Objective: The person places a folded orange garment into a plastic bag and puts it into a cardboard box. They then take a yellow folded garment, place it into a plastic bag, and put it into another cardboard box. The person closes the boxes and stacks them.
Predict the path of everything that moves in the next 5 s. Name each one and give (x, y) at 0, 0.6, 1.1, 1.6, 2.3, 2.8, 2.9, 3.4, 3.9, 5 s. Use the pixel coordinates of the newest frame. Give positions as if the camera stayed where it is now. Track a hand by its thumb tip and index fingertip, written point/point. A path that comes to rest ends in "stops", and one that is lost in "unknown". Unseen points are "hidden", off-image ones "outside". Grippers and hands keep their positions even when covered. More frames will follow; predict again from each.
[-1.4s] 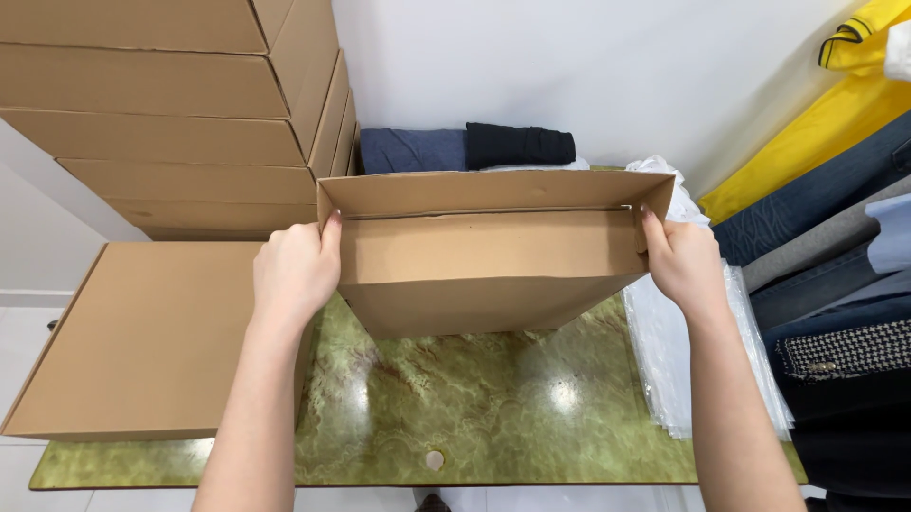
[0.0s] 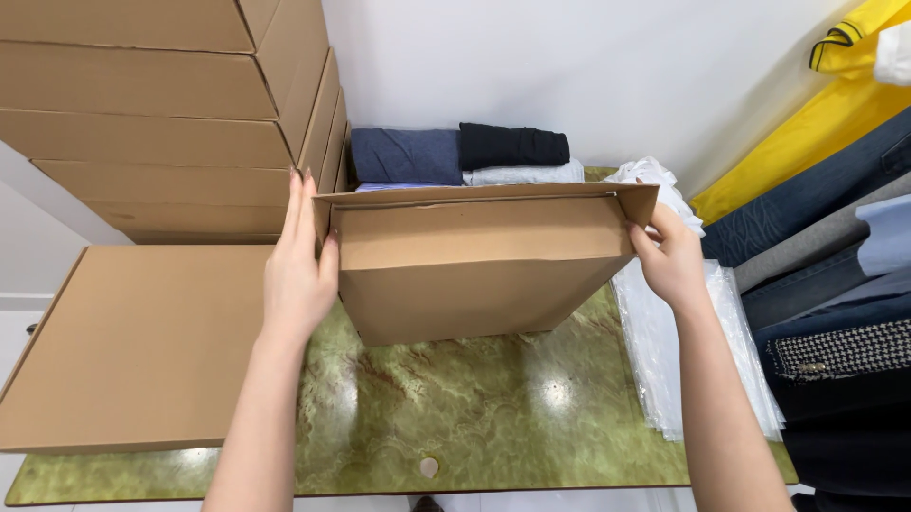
brown cardboard box: (481, 265) (477, 266) (472, 269) (475, 357) (456, 334) (463, 338) (459, 336) (458, 345) (485, 400) (107, 394)
left hand: (329, 236)/(311, 176) (421, 228)/(418, 202) (393, 215)/(371, 208) (329, 354)/(289, 323) (408, 379)/(367, 350) (432, 297)/(406, 269) (412, 303)/(386, 275) (372, 378)/(348, 365) (385, 444)/(354, 397) outside
right hand: (627, 222)/(626, 201) (537, 215)/(528, 201) (563, 210)/(574, 194) (599, 360)/(673, 300) (508, 384)/(539, 339) (497, 300)/(522, 271) (517, 301)/(552, 274) (553, 354)/(554, 349) (597, 422)/(607, 383) (261, 420)/(318, 339)

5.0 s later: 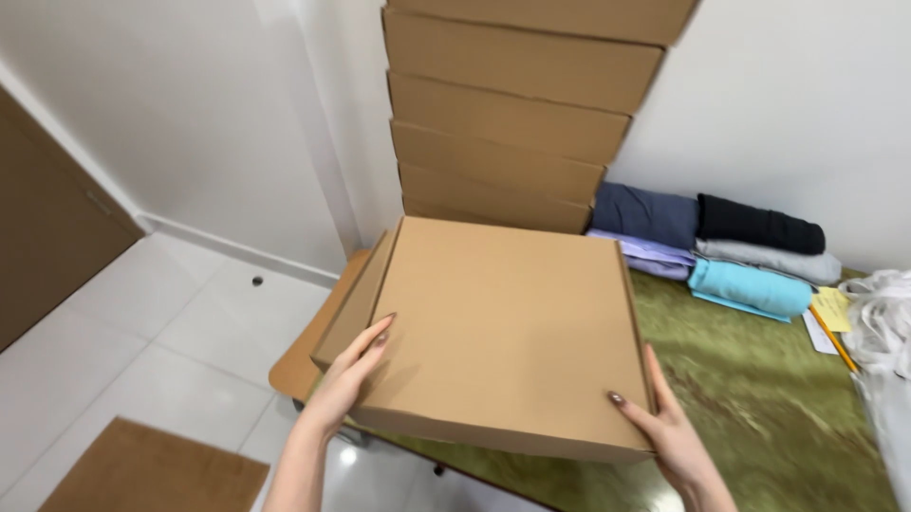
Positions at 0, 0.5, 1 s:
brown cardboard box: (501, 336) (423, 280) (425, 280)
left hand: (382, 338)/(393, 319) (344, 279)/(343, 261) (350, 275)/(349, 258)
right hand: (615, 397)/(647, 345) (488, 331)/(535, 304) (494, 332)/(528, 306)

